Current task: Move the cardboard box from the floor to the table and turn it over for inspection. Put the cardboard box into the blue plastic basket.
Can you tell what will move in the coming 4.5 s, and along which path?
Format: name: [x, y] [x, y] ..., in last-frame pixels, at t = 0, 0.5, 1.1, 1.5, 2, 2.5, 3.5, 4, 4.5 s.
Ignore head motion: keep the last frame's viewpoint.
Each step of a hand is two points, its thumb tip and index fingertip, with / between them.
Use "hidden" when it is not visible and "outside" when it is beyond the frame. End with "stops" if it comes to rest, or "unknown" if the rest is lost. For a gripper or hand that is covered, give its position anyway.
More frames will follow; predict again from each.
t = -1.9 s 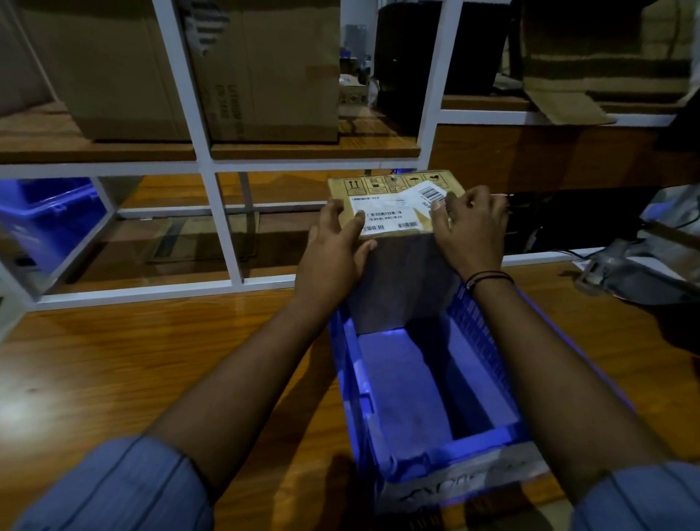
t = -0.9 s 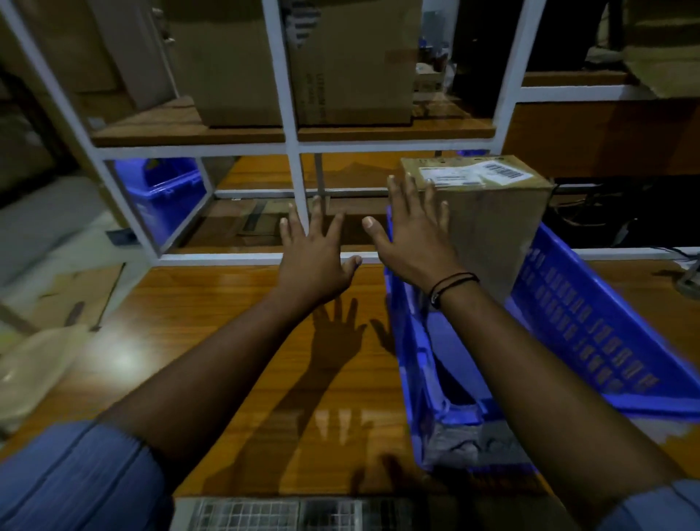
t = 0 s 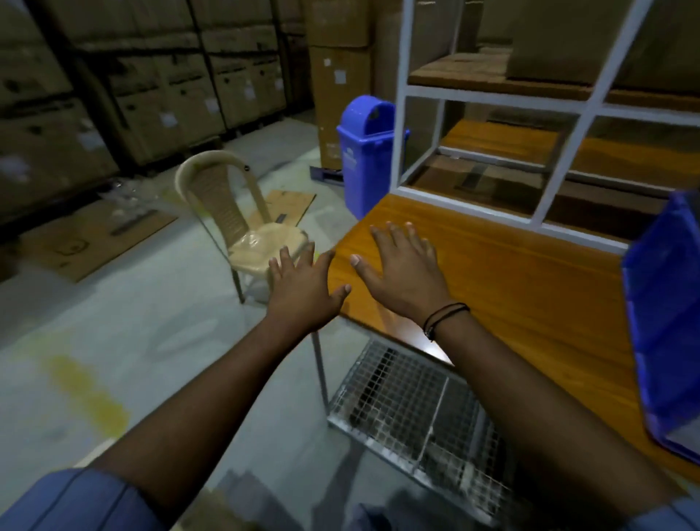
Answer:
taped PICO cardboard box with a hole: [175, 504] [175, 504] [175, 504] outside [50, 505] [251, 304] [490, 289] [499, 285] [482, 260]
left hand: [344, 286]/[325, 249] [183, 373]/[159, 343] outside outside [98, 499]/[27, 481] [236, 324]/[189, 281] [470, 273]/[443, 237] [451, 238]/[436, 220] [431, 221]/[427, 212]
right hand: [350, 258]/[367, 230] [170, 361]/[197, 332] [65, 527]/[80, 478] outside/[121, 486] [119, 485]/[154, 400] [271, 307]/[307, 252] [522, 258]/[536, 241] [466, 269]/[481, 247] [502, 280]/[534, 266]

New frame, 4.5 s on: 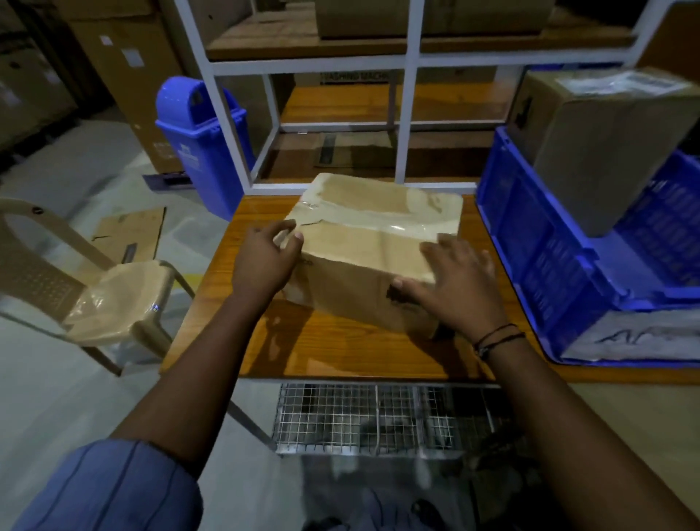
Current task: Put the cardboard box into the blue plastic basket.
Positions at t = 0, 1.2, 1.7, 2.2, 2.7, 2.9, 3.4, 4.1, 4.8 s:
taped PICO cardboard box with a hole: [370, 252] [384, 223] [396, 255] [395, 229] [400, 238] [398, 231] [387, 225] [393, 207] [382, 210]
left hand: [301, 231]/[294, 219] [316, 233]/[282, 193] [308, 231]/[288, 192] [335, 260]/[315, 235] [322, 228]/[282, 193] [329, 232]/[287, 184] [305, 214]/[279, 194] [303, 232]/[318, 229] [296, 223]/[322, 232]
right hand: [398, 277]/[421, 246] [459, 232]/[489, 189] [470, 215]/[519, 168] [449, 262]/[487, 224] [485, 209]/[519, 185] [481, 203]/[510, 175] [522, 218]/[494, 226] [467, 184]/[480, 175] [470, 218]/[439, 222]

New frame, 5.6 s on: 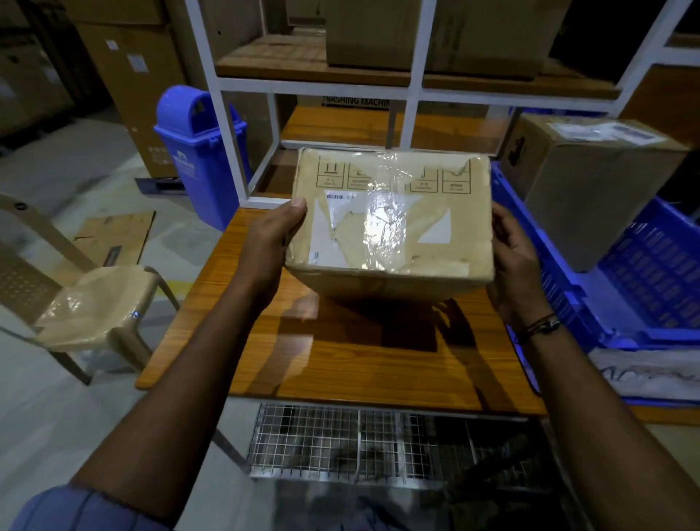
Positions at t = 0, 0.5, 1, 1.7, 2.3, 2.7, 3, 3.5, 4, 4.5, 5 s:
taped PICO cardboard box with a hole: [390, 224] [378, 278] [392, 286] [392, 276] stops
left hand: [298, 205]/[319, 204] [293, 226]/[307, 224] [340, 265]/[321, 244] [357, 255]/[347, 231] [360, 253]/[347, 229] [360, 253]/[346, 229] [361, 253]/[347, 230] [362, 253]/[348, 229] [351, 247]/[343, 254] [370, 292]/[340, 253] [345, 228]/[320, 211]
right hand: [475, 227]/[476, 206] [413, 316]/[400, 236] [333, 321]/[357, 265] [364, 265]/[375, 241] [369, 262]/[386, 239] [368, 260]/[393, 238] [369, 258]/[397, 235] [381, 258]/[405, 235] [389, 248]/[413, 258] [389, 283]/[414, 257] [420, 225]/[445, 228]

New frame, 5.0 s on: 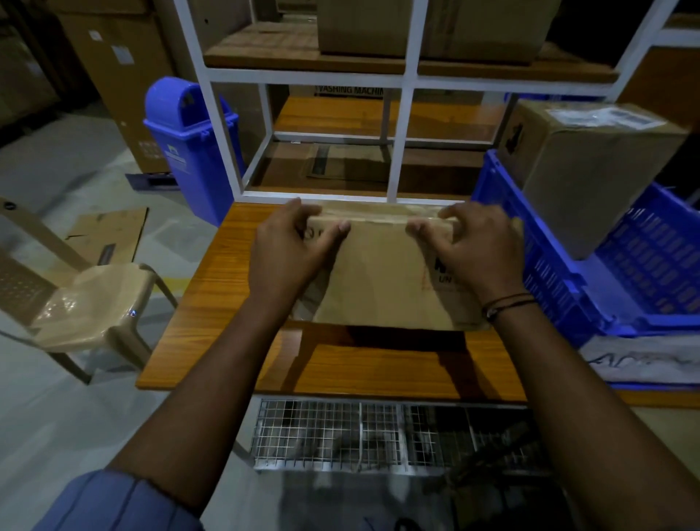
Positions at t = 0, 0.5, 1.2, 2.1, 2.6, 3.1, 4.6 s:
taped PICO cardboard box with a hole: [392, 265] [390, 228] [393, 223] [399, 246] [396, 220] [396, 218] [387, 218]
left hand: [343, 222]/[317, 205] [369, 201]/[332, 157] [370, 199]/[336, 155] [350, 184]/[322, 160] [374, 231]/[322, 182] [373, 229]/[321, 182] [335, 209]/[307, 206]
right hand: [419, 217]/[444, 219] [386, 195]/[423, 155] [403, 202]/[437, 158] [470, 177]/[503, 159] [394, 233]/[467, 180] [400, 226]/[472, 178] [458, 230]/[480, 229]

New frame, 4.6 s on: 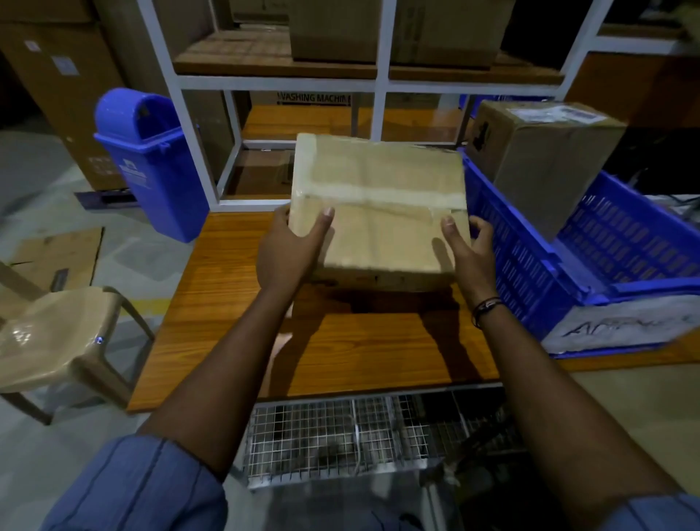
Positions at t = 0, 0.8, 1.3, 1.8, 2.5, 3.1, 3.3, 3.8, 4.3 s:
taped PICO cardboard box with a hole: [378, 214] [377, 247] [363, 240] [375, 238] [375, 237] [376, 239] [360, 250] [381, 258] [371, 245]
left hand: [330, 207]/[298, 208] [336, 230]/[276, 191] [394, 290]/[370, 242] [352, 282]/[345, 232] [354, 282]/[343, 231] [379, 294]/[347, 234] [413, 289]/[353, 236] [365, 288]/[368, 245] [401, 309]/[372, 247]
right hand: [447, 221]/[464, 219] [427, 229]/[447, 206] [391, 249]/[389, 260] [395, 282]/[409, 227] [402, 280]/[413, 222] [393, 277]/[409, 233] [408, 259]/[407, 251] [419, 265]/[420, 226] [386, 260]/[406, 255]

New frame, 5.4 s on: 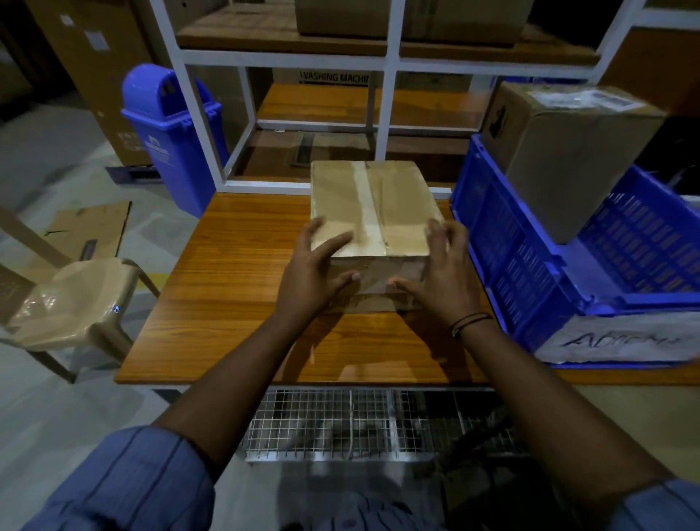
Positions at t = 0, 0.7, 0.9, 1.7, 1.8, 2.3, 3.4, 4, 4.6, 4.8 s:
taped PICO cardboard box with a hole: [374, 235] [370, 218] [380, 216] [338, 185] [346, 167] [358, 185] outside [669, 195] [626, 198] [630, 196]
left hand: [357, 276]/[344, 229] [282, 181]/[295, 173] [308, 221]/[316, 222] [275, 240]/[298, 252] [261, 224]/[294, 232] [263, 179]/[291, 182] [637, 115]/[636, 93] [647, 200]/[615, 128] [607, 175]/[580, 118] [620, 180]/[584, 128]
right hand: [392, 284]/[430, 222] [436, 202]/[460, 174] [424, 231]/[439, 217] [359, 253]/[375, 204] [393, 215]/[405, 177] [414, 173]/[435, 131] outside outside outside [668, 140]/[672, 134]

